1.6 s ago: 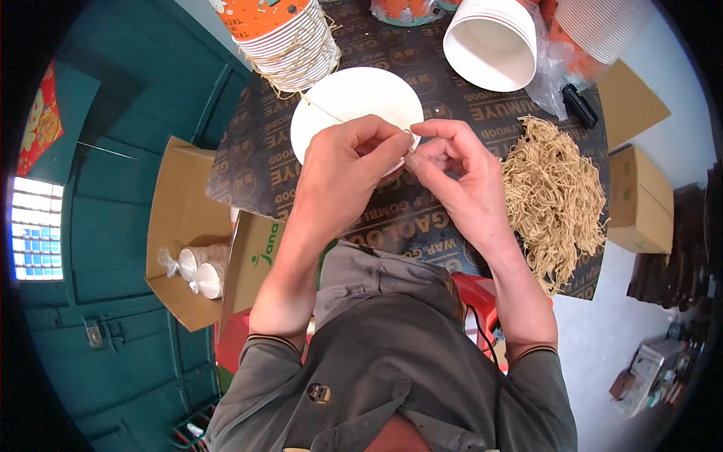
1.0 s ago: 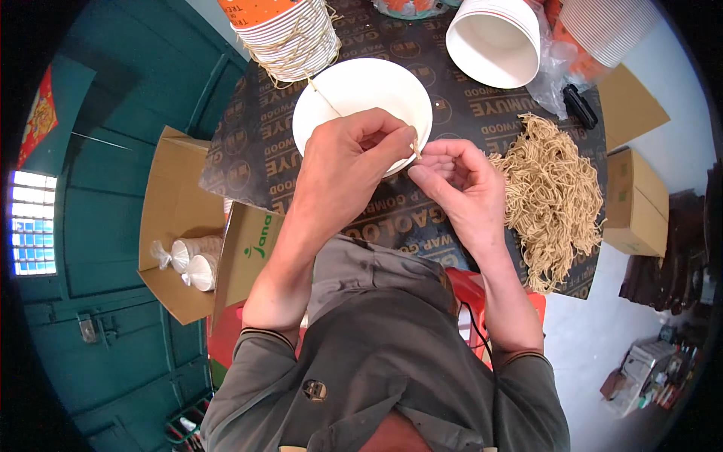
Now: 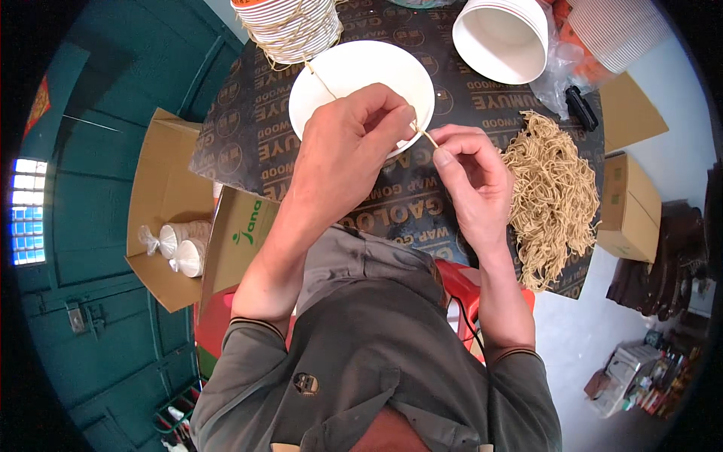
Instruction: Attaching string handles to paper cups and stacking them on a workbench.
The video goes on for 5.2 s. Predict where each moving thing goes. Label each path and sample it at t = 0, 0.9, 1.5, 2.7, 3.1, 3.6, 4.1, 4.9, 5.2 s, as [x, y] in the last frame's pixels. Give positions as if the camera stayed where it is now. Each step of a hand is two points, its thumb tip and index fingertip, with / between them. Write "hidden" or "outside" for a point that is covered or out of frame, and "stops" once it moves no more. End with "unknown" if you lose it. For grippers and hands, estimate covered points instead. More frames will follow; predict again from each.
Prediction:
orange paper cup with white interior: [361, 97] [365, 97] [379, 103] [385, 128] [388, 125] [386, 131] [380, 118] [375, 123] [375, 123]
tan string handle: [336, 97] [335, 87] [344, 90] [341, 115] [354, 127] [359, 135] [342, 101] [390, 117] [392, 112]
left hand: [405, 114]/[402, 123] [429, 110]/[423, 113] [439, 112]/[436, 119] [467, 110]/[469, 118] [465, 143]/[470, 114] [465, 138]/[462, 128] [447, 154]/[445, 144] [429, 181]/[438, 170] [424, 180]/[431, 170]
right hand: [439, 153]/[440, 153] [435, 161]/[441, 157] [444, 164]/[454, 157] [483, 155]/[482, 150] [488, 142]/[492, 138] [487, 151]/[492, 144] [459, 172]/[471, 169] [447, 180]/[458, 178] [449, 170]/[454, 163]

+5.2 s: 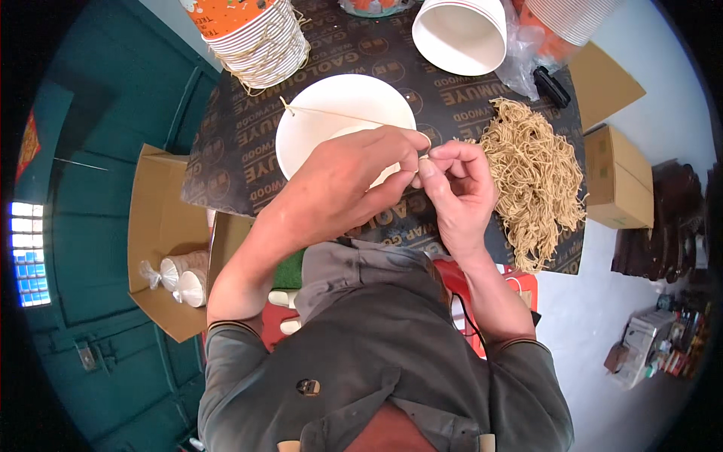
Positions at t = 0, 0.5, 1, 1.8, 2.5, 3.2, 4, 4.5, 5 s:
orange paper cup with white interior: [346, 133] [346, 133] [346, 133] [346, 133] [349, 140] [362, 142] [230, 123] outside outside
tan string handle: [361, 120] [362, 119] [343, 118] [357, 125] [359, 129] [394, 143] [224, 77] hidden hidden
left hand: [401, 179]/[405, 168] [398, 175]/[410, 162] [396, 165]/[401, 150] [398, 170]/[406, 158] [400, 181]/[394, 152] [386, 211]/[394, 193] [222, 117]/[225, 93] unknown
right hand: [424, 166]/[428, 159] [417, 176]/[419, 162] [417, 169]/[418, 161] [417, 162]/[408, 153] [450, 140]/[441, 124] [364, 78]/[352, 64] [367, 202]/[339, 48] unknown

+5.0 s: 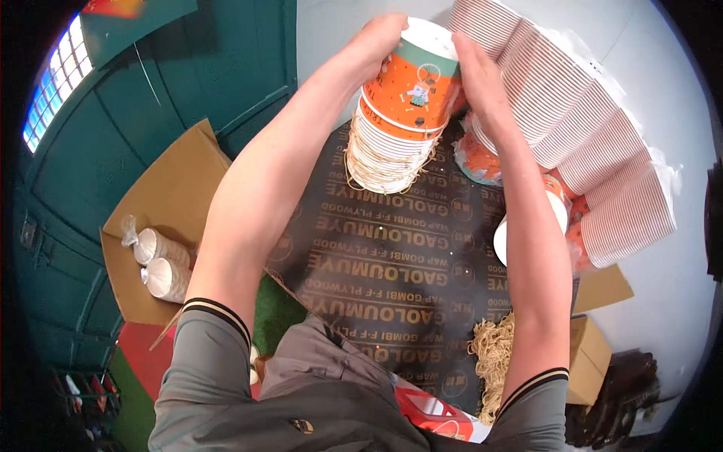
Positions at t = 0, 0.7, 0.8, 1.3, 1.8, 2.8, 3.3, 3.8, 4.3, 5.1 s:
orange paper cup with white interior: [413, 81] [415, 103] stops
orange paper cup with white interior: [505, 240] [525, 243] [529, 248] [520, 257] [433, 304] [416, 292] [423, 295] stops
tan string handle: hidden hidden hidden hidden hidden hidden hidden [552, 360] [594, 353] [511, 353]
left hand: [407, 21]/[408, 32] [329, 96]/[344, 92] [357, 160]/[367, 153] [414, 293]/[420, 276] [399, 296]/[408, 256] [369, 277]/[367, 235] [386, 436]/[394, 422] outside [517, 398]/[546, 354] [401, 381]/[410, 385]
right hand: [461, 37]/[452, 38] [538, 227]/[547, 212] [547, 240]/[551, 227] [559, 246]/[565, 236] [485, 286]/[471, 281] [455, 329]/[469, 303] [547, 351]/[552, 348] [568, 335]/[564, 335] [642, 333]/[634, 326] [610, 313]/[594, 313]

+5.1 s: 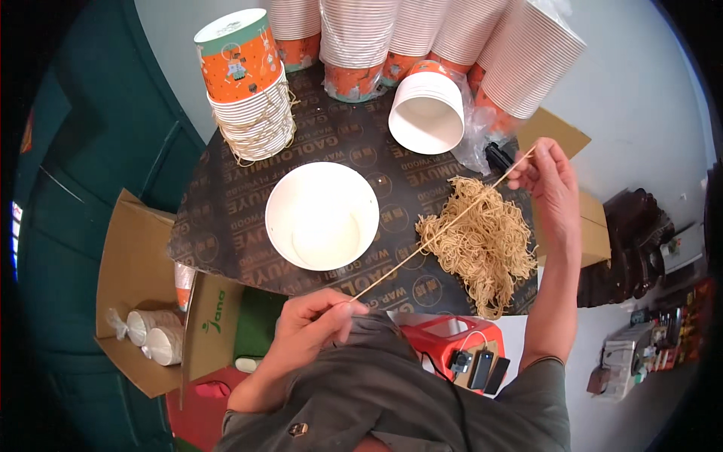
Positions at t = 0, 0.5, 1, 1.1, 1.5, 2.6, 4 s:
orange paper cup with white interior: [322, 216] [322, 216] [322, 216] [322, 216] [322, 216] [322, 216] [311, 191]
tan string handle: [444, 229] [398, 236] [409, 250] [409, 251] [407, 252] [419, 233] [369, 222]
left hand: [348, 308]/[362, 310] [331, 309]/[335, 310] [376, 300]/[379, 297] [376, 303]/[378, 301] [378, 304]/[378, 303] [386, 295]/[384, 292] [356, 232]/[363, 220]
right hand: [543, 143]/[526, 152] [464, 160]/[474, 166] [389, 300]/[381, 287] [396, 299]/[390, 289] [392, 305]/[379, 283] [400, 288]/[399, 279] [379, 226]/[374, 205]

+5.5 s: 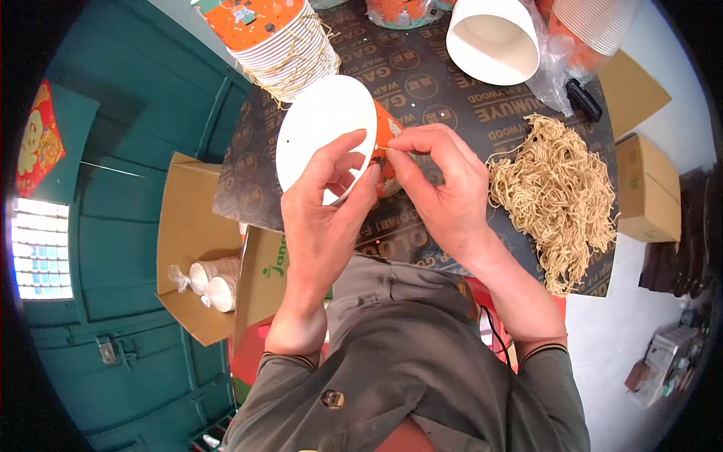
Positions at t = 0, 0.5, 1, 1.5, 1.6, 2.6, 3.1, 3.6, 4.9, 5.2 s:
orange paper cup with white interior: [337, 140] [337, 140] [337, 148] [344, 146] [348, 143] [378, 144] [380, 140] [378, 138] [373, 141] [395, 146]
tan string handle: [383, 148] [391, 150] [424, 189] hidden hidden [464, 162] [449, 170] [444, 160] [466, 158] [394, 99]
left hand: [373, 173]/[361, 134] [385, 175]/[375, 141] [384, 152]/[381, 146] [420, 132]/[414, 124] [425, 132]/[422, 124] [443, 146]/[441, 151] [442, 138]/[440, 143] [439, 144]/[434, 138] [428, 145]/[433, 128] [442, 154]/[442, 148]
right hand: [395, 156]/[402, 143] [401, 154]/[402, 143] [412, 155]/[411, 139] [433, 139]/[430, 127] [437, 134]/[435, 123] [436, 99]/[428, 86] [460, 158]/[463, 149] [449, 160]/[456, 154] [470, 130]/[455, 115] outside

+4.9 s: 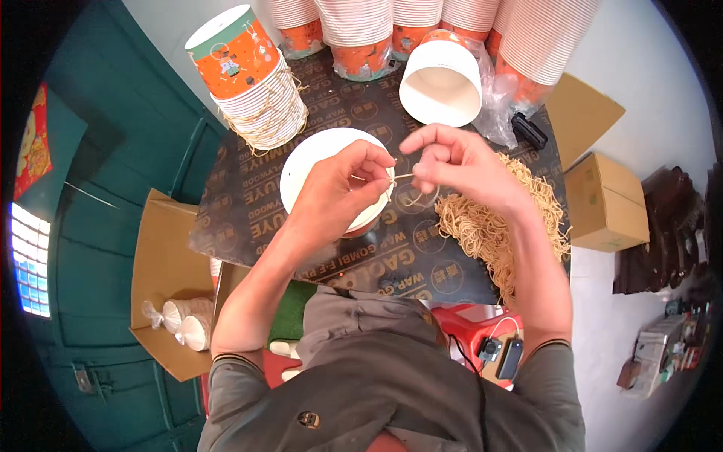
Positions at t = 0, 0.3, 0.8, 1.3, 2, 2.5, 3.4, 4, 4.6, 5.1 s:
orange paper cup with white interior: [337, 182] [354, 185] [352, 175] [352, 175] [352, 175] [352, 175] [352, 175] [361, 178] [361, 179] [366, 180]
tan string handle: [416, 192] [353, 145] [388, 161] [405, 182] [408, 177] [419, 167] [417, 182] [404, 174] stops
left hand: [383, 183]/[387, 168] [395, 190]/[395, 186] [397, 183]/[400, 173] [394, 180]/[395, 171] [398, 185]/[397, 177] [407, 178]/[404, 170] [407, 174]/[403, 177] [395, 155]/[395, 164] stops
right hand: [417, 168]/[405, 156] [316, 58]/[296, 33] [407, 191]/[405, 181] [410, 190]/[411, 188] [412, 189]/[410, 183] [421, 180]/[418, 175] [424, 193]/[425, 192] [430, 201]/[432, 187] [435, 208]/[432, 194] [438, 193]/[433, 197]

